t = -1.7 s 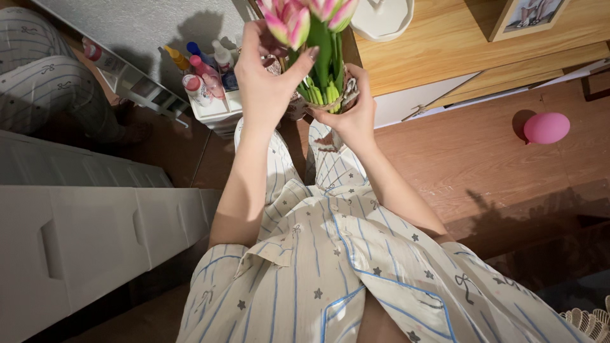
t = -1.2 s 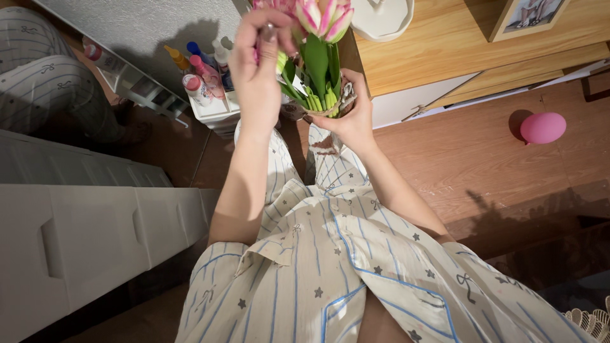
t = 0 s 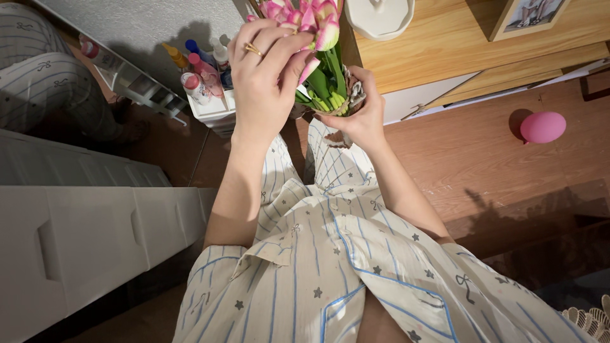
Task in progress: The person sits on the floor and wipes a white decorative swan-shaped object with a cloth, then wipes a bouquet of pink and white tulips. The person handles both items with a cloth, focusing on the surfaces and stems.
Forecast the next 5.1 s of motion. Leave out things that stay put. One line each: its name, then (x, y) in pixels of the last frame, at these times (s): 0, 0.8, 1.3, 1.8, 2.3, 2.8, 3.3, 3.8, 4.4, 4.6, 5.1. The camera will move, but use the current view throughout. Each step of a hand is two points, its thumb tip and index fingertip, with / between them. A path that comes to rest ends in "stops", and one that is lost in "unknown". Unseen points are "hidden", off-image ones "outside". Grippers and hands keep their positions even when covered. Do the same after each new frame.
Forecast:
pink and white tulip bouquet: (319, 57) (328, 45) (319, 40) (308, 40) (322, 43) (325, 43) (327, 42) (308, 36) (331, 32) (332, 32) (325, 32)
brown and white cloth: (352, 103) (352, 101) (341, 119) (368, 103) (367, 94) (366, 96) (362, 96) (354, 126) (338, 111) stops
left hand: (305, 53)/(306, 39) (319, 66)/(269, 17) (333, 73)/(312, 44) (337, 95)/(285, 35) (329, 87)/(283, 30) (330, 85)/(285, 30) (333, 90)/(290, 33) (308, 65)/(295, 27) (323, 46)/(296, 32) (322, 40)/(301, 26) (308, 42)/(291, 18)
right hand: (318, 113)/(346, 72) (319, 105)/(349, 62) (323, 104)/(345, 55) (361, 64)/(361, 57) (353, 56)/(360, 48) (355, 50)/(357, 52) (351, 58)/(354, 62) (332, 94)/(330, 62) (329, 81)/(352, 45) (326, 82)/(354, 44) (323, 93)/(363, 42)

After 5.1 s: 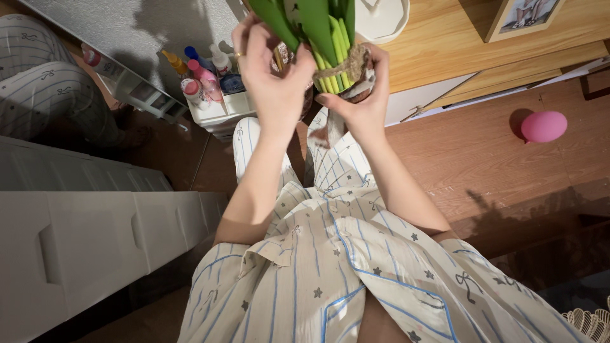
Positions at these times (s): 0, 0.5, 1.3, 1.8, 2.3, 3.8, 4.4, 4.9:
pink and white tulip bouquet: (321, 36) (323, 38) (320, 34) (318, 30) (287, 35) (307, 38) (300, 36) (310, 34)
brown and white cloth: (337, 114) (328, 133) (331, 125) (333, 118) (352, 100) (337, 133) (352, 105) (344, 123)
left hand: (305, 46)/(288, 23) (321, 41)/(311, 31) (334, 60)/(266, 8) (349, 74)/(284, 16) (337, 77)/(302, 45) (327, 73)/(305, 39) (334, 76)/(299, 34) (336, 90)/(302, 27)
right hand: (320, 97)/(359, 45) (338, 87)/(348, 57) (334, 90)/(361, 51) (332, 90)/(366, 59) (321, 99)/(361, 61) (328, 104)/(337, 67) (323, 99)/(349, 53) (328, 105)/(344, 65)

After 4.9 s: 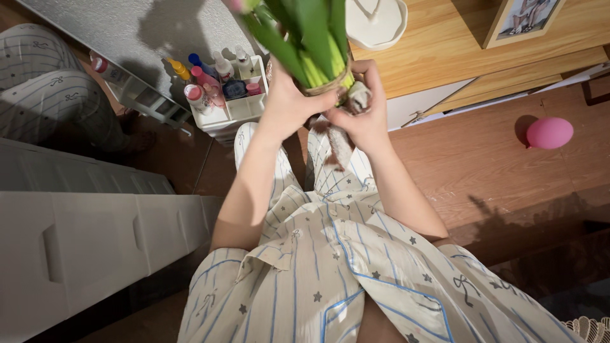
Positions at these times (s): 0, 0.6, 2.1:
left hand: (335, 94)/(302, 34) (333, 96)/(297, 28) (332, 93)/(317, 65)
right hand: (328, 109)/(343, 70) (328, 107)/(333, 60) (330, 109)/(335, 71)

